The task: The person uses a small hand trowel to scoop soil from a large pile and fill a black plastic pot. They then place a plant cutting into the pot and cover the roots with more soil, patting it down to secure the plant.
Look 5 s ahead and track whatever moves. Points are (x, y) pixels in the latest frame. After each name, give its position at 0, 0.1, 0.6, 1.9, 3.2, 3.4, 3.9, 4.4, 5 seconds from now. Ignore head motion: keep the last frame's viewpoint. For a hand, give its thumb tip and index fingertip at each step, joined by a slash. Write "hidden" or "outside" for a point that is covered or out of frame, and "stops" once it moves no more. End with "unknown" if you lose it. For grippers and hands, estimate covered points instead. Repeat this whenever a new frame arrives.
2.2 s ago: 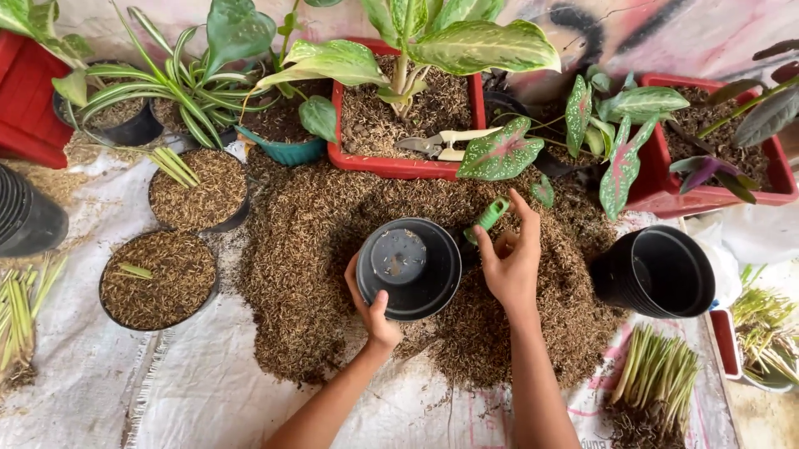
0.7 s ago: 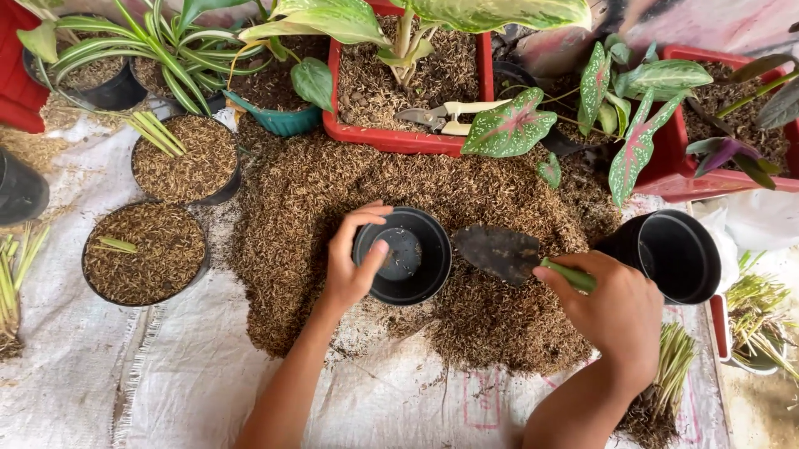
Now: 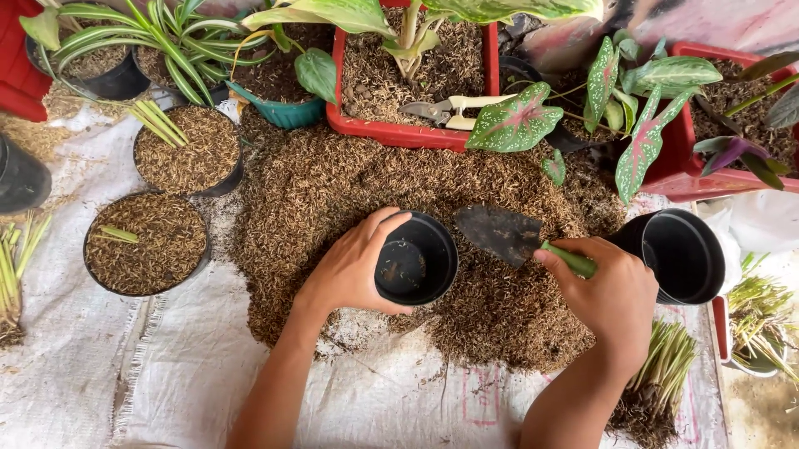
hand trowel with green handle: (524, 243) (524, 241) (508, 235) (498, 236) (452, 235) (457, 236) (435, 266) (521, 258) (516, 229)
left hand: (403, 315)/(403, 212) (404, 310)/(402, 208) (418, 304)/(400, 201) (418, 281)/(396, 203) (373, 237)/(393, 209) (372, 237)/(393, 210) (380, 236)/(399, 213) (379, 232)/(397, 211) (383, 230)/(402, 214)
right hand: (540, 251)/(565, 245) (540, 248)/(565, 244) (513, 248)/(527, 246) (506, 237)/(522, 243) (470, 245)/(485, 237) (468, 248)/(481, 241) (454, 270)/(459, 269) (540, 273)/(553, 271) (520, 232)/(535, 236)

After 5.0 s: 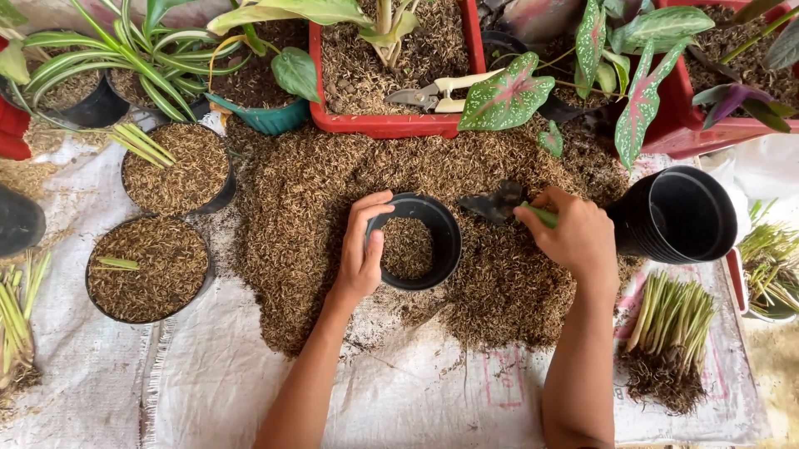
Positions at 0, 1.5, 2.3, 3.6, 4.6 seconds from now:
hand trowel with green handle: (516, 210) (462, 221) (440, 229) (439, 225) (433, 232)
right hand: (520, 213)/(536, 215) (484, 232)/(493, 220) (456, 221)/(454, 212) (443, 230)/(446, 220) (447, 235)/(446, 227)

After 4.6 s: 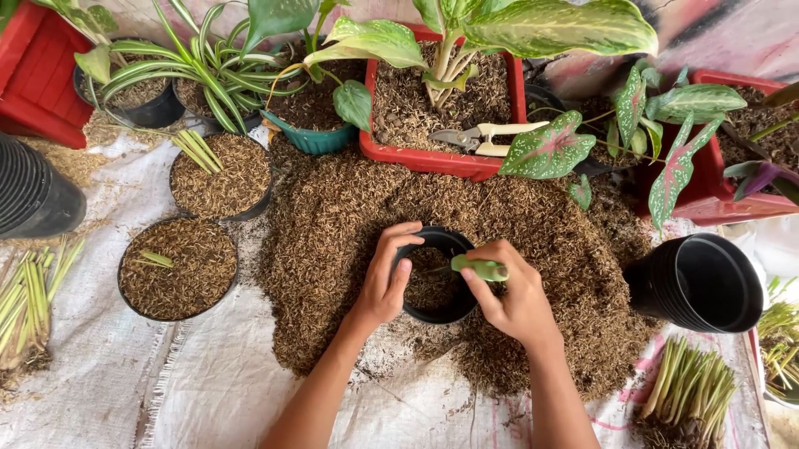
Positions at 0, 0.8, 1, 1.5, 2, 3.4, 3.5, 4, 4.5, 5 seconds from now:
hand trowel with green handle: (459, 264) (478, 267) (487, 271) (470, 261) (470, 278) (541, 233) (579, 199) (537, 233) (460, 253) (436, 237)
right hand: (473, 269)/(472, 261) (478, 265)/(482, 260) (495, 268)/(496, 260) (479, 265)/(480, 254) (488, 273)/(489, 254) (596, 230)/(601, 235) (611, 222)/(604, 223) (484, 252)/(487, 232) (452, 267)/(465, 241) (412, 253)/(439, 183)

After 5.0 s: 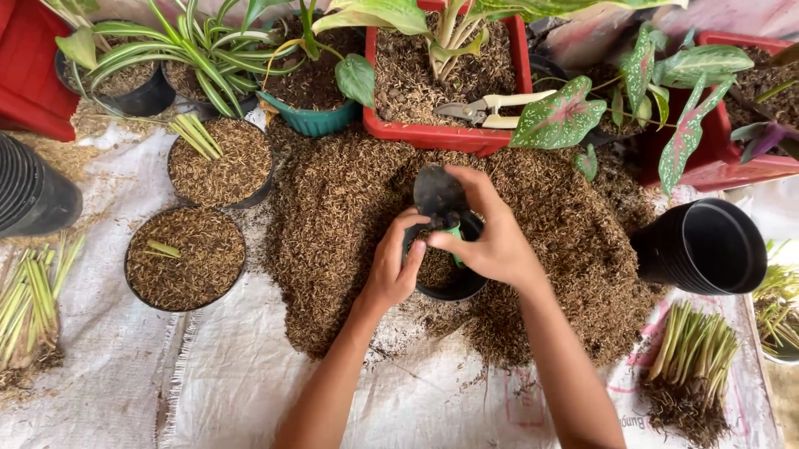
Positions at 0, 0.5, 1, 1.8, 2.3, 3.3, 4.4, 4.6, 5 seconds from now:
hand trowel with green handle: (447, 217) (468, 220) (485, 240) (492, 252) (493, 250) (483, 228) (473, 237) (474, 236) (479, 245)
left hand: (423, 237)/(433, 220) (435, 246)/(436, 239) (431, 242)/(438, 233) stops
right hand: (424, 234)/(448, 163) (465, 206)/(452, 175) (540, 204)/(497, 223) (539, 223)/(497, 244) (553, 221)/(505, 240) (553, 225)/(507, 218) (536, 235)/(488, 237) (541, 233)/(494, 237) (547, 245)/(503, 253)

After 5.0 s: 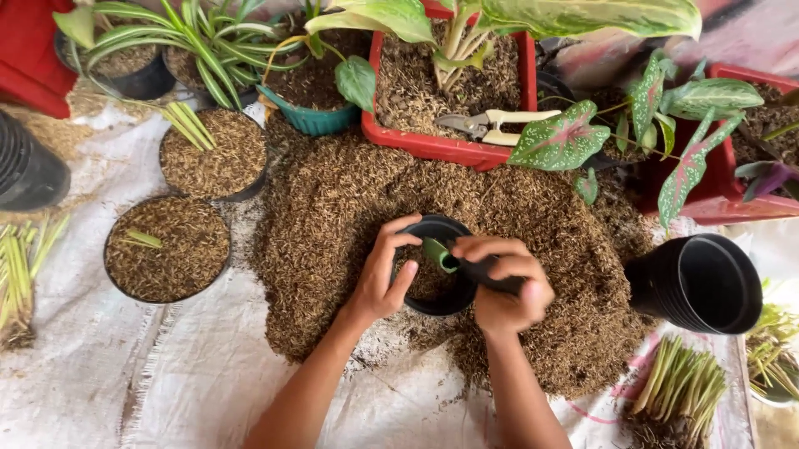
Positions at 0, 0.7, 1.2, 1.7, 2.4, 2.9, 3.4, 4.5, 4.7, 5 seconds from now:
hand trowel with green handle: (467, 266) (464, 258) (478, 267) (488, 278) (474, 261) (474, 254) (484, 265) (475, 259) (479, 263) (478, 270)
right hand: (538, 273)/(491, 276) (526, 257)/(482, 261) (537, 255)/(492, 261) (561, 258)/(508, 267) (539, 258)/(487, 256) (547, 257)/(497, 247) (549, 255)/(493, 249) (553, 254)/(505, 249) (553, 263)/(506, 252) (553, 262)/(501, 258)

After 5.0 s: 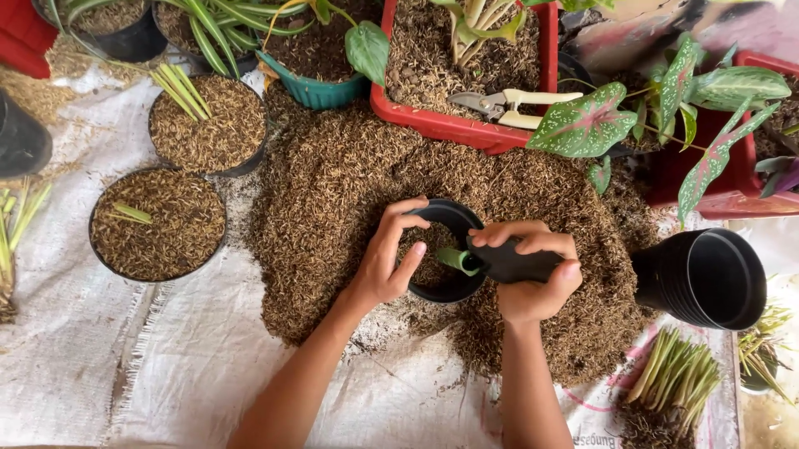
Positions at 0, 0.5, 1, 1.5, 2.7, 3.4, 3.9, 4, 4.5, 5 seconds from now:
hand trowel with green handle: (489, 261) (490, 262) (474, 264) (473, 256) (483, 268) (467, 268) (467, 261) (480, 271) (490, 262) (473, 269)
left hand: (425, 237)/(433, 225) (423, 237)/(433, 224) (425, 237)/(434, 224) (411, 233)/(431, 222) (420, 224)/(430, 216) stops
right hand: (570, 256)/(514, 249) (563, 244)/(502, 247) (536, 243)/(480, 249) (546, 243)/(491, 242) (552, 251)/(495, 254) (537, 253)/(478, 254) (530, 250)/(476, 252) (549, 255)/(491, 257) (567, 247)/(512, 242) (547, 251)/(487, 249)

